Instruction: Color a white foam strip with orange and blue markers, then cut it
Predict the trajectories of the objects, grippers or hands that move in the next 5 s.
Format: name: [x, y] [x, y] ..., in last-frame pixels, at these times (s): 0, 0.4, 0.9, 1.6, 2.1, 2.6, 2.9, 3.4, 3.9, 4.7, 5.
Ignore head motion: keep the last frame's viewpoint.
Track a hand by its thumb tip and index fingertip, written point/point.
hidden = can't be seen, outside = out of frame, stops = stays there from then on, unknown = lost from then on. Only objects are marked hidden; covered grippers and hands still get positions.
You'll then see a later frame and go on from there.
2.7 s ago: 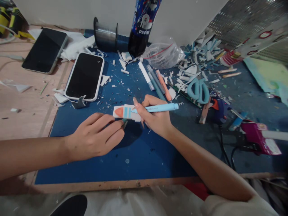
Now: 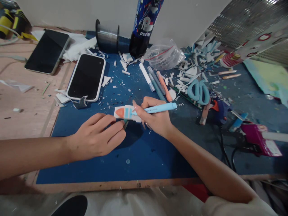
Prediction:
light blue marker: [154, 109] [155, 108] [154, 107] [155, 107] [155, 107] [156, 107] [162, 109] [161, 110] [155, 114] stops
right hand: [135, 105]/[147, 117] [135, 104]/[146, 116] [137, 101]/[147, 113] [137, 102]/[148, 113] [137, 102]/[147, 114] [136, 101]/[147, 113] [141, 101]/[156, 114] [141, 105]/[156, 116] [135, 111]/[149, 120] [137, 111]/[151, 120] [138, 111]/[152, 119]

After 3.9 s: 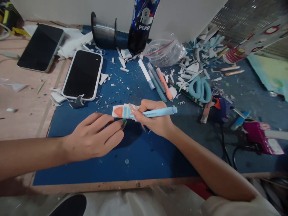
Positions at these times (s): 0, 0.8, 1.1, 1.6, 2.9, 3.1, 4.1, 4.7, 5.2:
light blue marker: [154, 113] [156, 113] [156, 113] [159, 107] [158, 105] [158, 105] [157, 107] [157, 108] [157, 110]
right hand: [134, 111]/[148, 119] [135, 111]/[150, 119] [137, 110]/[151, 118] [141, 102]/[154, 112] [140, 101]/[151, 112] [140, 102]/[151, 112] [140, 102]/[154, 112] [139, 105]/[153, 113] [138, 108]/[154, 115]

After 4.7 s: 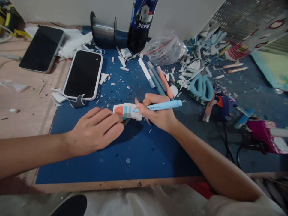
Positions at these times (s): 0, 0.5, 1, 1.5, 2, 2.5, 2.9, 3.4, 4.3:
right hand: [139, 104]/[154, 112] [139, 106]/[154, 113] [137, 108]/[152, 116] [140, 100]/[154, 111] [141, 100]/[155, 110] [141, 102]/[157, 111] [141, 105]/[157, 112] [139, 108]/[156, 114] [137, 110]/[152, 117]

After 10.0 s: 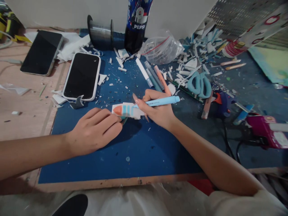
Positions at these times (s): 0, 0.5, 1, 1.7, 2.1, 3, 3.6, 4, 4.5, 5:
right hand: [138, 99]/[152, 110] [137, 100]/[153, 109] [138, 101]/[154, 110] [137, 105]/[155, 111] [136, 106]/[154, 112] [139, 102]/[153, 110] [139, 101]/[150, 111] [139, 100]/[151, 112] [140, 101]/[155, 110] [140, 104]/[156, 111]

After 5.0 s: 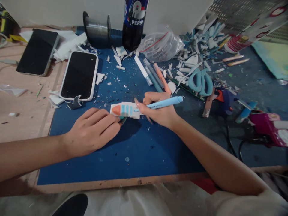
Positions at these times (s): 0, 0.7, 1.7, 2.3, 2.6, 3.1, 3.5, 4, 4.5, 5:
right hand: [138, 103]/[156, 110] [137, 107]/[155, 112] [139, 102]/[153, 110] [141, 101]/[156, 110] [142, 101]/[158, 111] [144, 98]/[161, 109] [144, 100]/[163, 110] [143, 104]/[162, 112] [141, 106]/[160, 113] [136, 110]/[151, 116]

